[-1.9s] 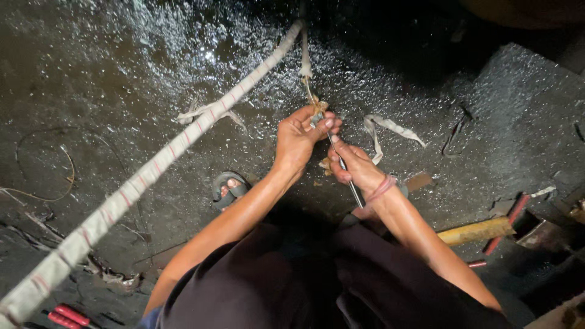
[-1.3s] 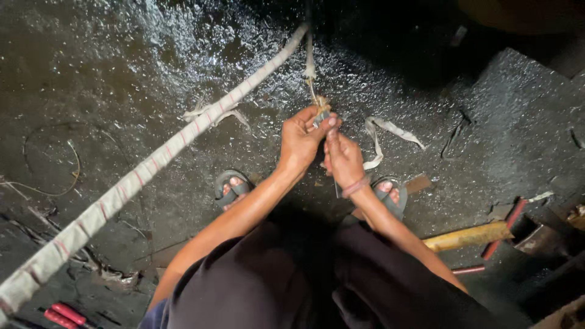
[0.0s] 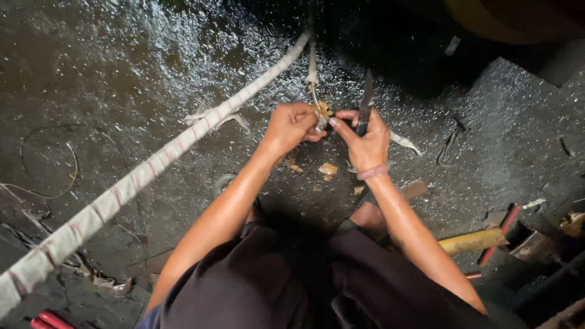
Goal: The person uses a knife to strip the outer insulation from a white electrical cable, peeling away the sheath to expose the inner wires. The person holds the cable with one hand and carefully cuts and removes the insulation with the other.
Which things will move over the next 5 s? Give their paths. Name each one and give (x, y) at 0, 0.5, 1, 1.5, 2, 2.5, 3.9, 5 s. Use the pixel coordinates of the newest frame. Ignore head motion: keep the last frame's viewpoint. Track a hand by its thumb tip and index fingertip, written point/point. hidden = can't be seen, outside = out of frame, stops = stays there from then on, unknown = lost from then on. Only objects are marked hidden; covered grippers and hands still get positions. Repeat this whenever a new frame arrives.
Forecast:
steel knife: (366, 105) (349, 95) (350, 154) (345, 150) (337, 108) (364, 117) (323, 128) (336, 146)
left hand: (318, 116)/(322, 122) (317, 114)/(324, 115) (320, 112)/(328, 112) (322, 113)/(330, 108) (320, 110)/(328, 109) (321, 108)/(330, 102) (328, 124)/(324, 111) (326, 126)/(326, 115)
right hand: (333, 120)/(351, 123) (328, 112)/(340, 112) (352, 145)/(349, 167) (344, 134)/(343, 157) (342, 116)/(341, 131) (369, 125)/(359, 145) (334, 138)/(332, 163) (341, 143)/(343, 167)

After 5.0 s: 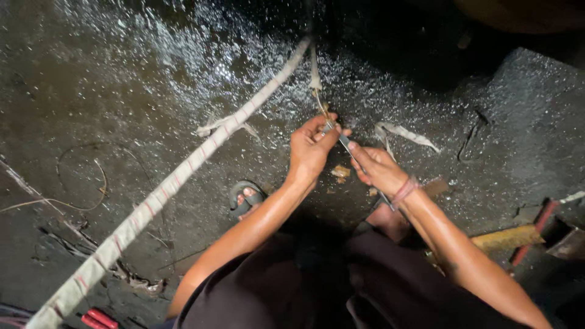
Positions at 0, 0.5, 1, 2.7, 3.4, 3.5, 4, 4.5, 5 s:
steel knife: (350, 148) (359, 152) (358, 155) (416, 165) (343, 126) (334, 111) (332, 120) (333, 101) (398, 113)
white wrapped electrical cable: (203, 152) (197, 144) (188, 142) (190, 145) (195, 145) (197, 144) (204, 156) (219, 157) (209, 150)
strip of white cloth insulation: (222, 123) (222, 123) (222, 123) (246, 149) (384, 198) (425, 212) stops
left hand: (338, 129)/(337, 117) (337, 131)/(335, 119) (334, 131)/(332, 121) (302, 155)/(304, 146) (298, 132)/(310, 116) (295, 115)/(305, 100) (295, 119)/(298, 118) (298, 111)/(305, 107) (325, 104)/(322, 105)
right hand: (355, 145)/(358, 169) (354, 141)/(362, 166) (347, 137)/(355, 161) (403, 181)/(428, 179) (357, 140)/(366, 122) (347, 115)/(356, 101) (346, 112)/(359, 99) (339, 106)/(355, 89) (391, 130)/(401, 133)

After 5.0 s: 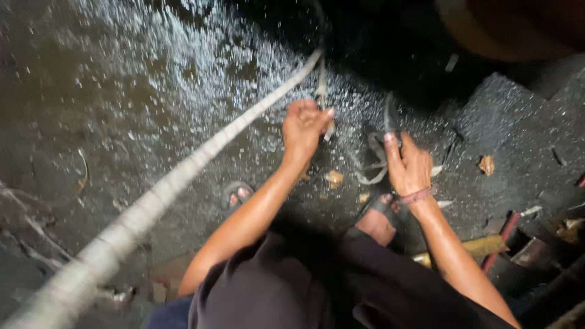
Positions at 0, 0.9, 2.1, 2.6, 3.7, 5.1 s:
steel knife: (391, 123) (375, 131) (374, 128) (375, 127) (407, 115) (371, 122)
left hand: (327, 111)/(324, 113) (326, 115)/(326, 121) (328, 120)/(337, 118) (329, 124)/(332, 119) (372, 176)/(379, 166) (320, 98)/(323, 98)
right hand: (386, 137)/(392, 142) (372, 140)/(374, 153) (371, 140)/(369, 154) (371, 140)/(368, 152) (402, 132)/(397, 148) (373, 131)/(382, 139)

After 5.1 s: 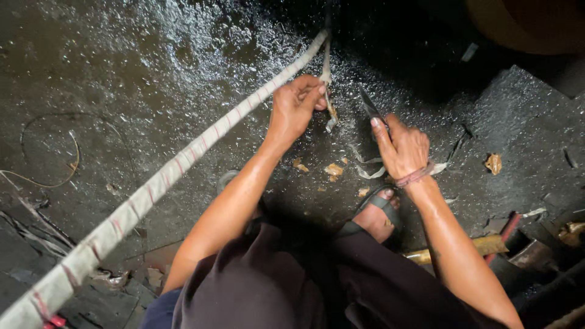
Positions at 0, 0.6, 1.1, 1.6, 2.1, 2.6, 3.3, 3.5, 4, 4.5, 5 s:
steel knife: (375, 113) (344, 121) (363, 122) (306, 101) (284, 123) (293, 102) (289, 115) (286, 122) (342, 116) (341, 134) (340, 151)
white wrapped electrical cable: (208, 137) (203, 132) (190, 128) (238, 15) (240, 16) (254, 18) (212, 12) (221, 9) (248, 15) (305, 19) (317, 18)
left hand: (321, 85)/(324, 85) (328, 114)/(322, 116) (334, 128)/(328, 126) (292, 129)/(289, 130) (283, 126)/(281, 130) (284, 126)/(282, 131) (282, 109)/(276, 108) (275, 104)/(264, 105) (265, 94)/(255, 88) (272, 110)/(278, 111) (303, 109)/(288, 117)
right hand: (375, 124)/(384, 132) (350, 125)/(348, 140) (362, 136)/(360, 149) (319, 114)/(319, 119) (293, 125)/(303, 128) (302, 113)/(306, 112) (293, 117)/(302, 114) (295, 116)/(302, 111) (340, 134)/(356, 123) (319, 126)/(325, 115) (344, 164)/(353, 161)

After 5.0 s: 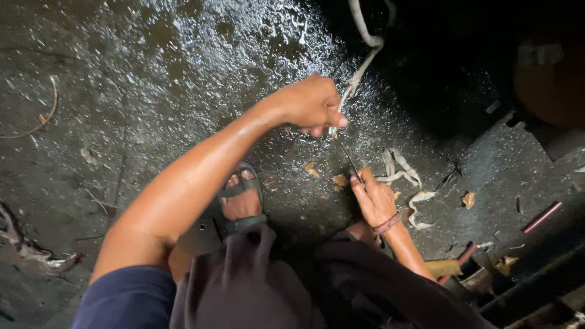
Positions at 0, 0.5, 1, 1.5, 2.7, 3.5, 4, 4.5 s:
steel knife: (353, 166) (374, 148) (332, 89) (337, 117) (411, 184) (373, 186) (366, 181) (316, 170)
white wrapped electrical cable: (375, 46) (376, 45) (389, 5) outside (380, 49) (370, 52) (365, 55) (364, 47)
left hand: (344, 122)/(324, 126) (329, 192)/(337, 183) (318, 95)/(330, 90) (328, 118)/(336, 122) (349, 122)/(339, 137) (337, 132)/(329, 136) (331, 130)/(324, 131) (320, 160)/(321, 163)
right hand: (356, 179)/(361, 178) (375, 154)/(381, 163) (378, 75)/(353, 66) (350, 77)/(325, 77) (415, 200)/(418, 211) (377, 197)/(380, 209) (369, 196)/(370, 202) (328, 176)/(337, 167)

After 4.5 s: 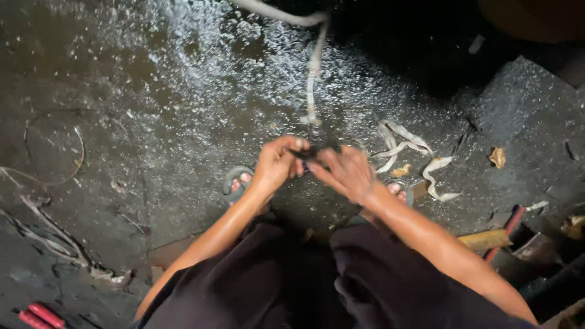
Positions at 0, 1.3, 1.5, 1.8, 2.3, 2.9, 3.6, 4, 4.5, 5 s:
steel knife: (306, 155) (371, 137) (367, 143) (361, 148) (362, 148) (359, 150) (334, 67) (383, 68) (377, 86) (471, 126)
white wrapped electrical cable: (320, 18) (318, 30) (319, 25) (321, 19) (317, 12) (317, 12) outside outside outside outside
left hand: (307, 144)/(311, 148) (325, 128)/(335, 117) (321, 117)/(331, 119) (325, 111)/(326, 123) (300, 100)/(306, 107) (324, 154)/(316, 154) (322, 85)/(321, 85) (325, 93)/(338, 89) (313, 112)/(322, 117) (348, 96)/(328, 109)
right hand: (318, 158)/(326, 148) (350, 153)/(356, 152) (347, 157)/(354, 157) (343, 161)/(351, 164) (344, 162)/(352, 164) (347, 155)/(362, 155) (343, 32)/(336, 22) (424, 37)/(396, 25) (403, 80)/(417, 41) (476, 146)/(491, 152)

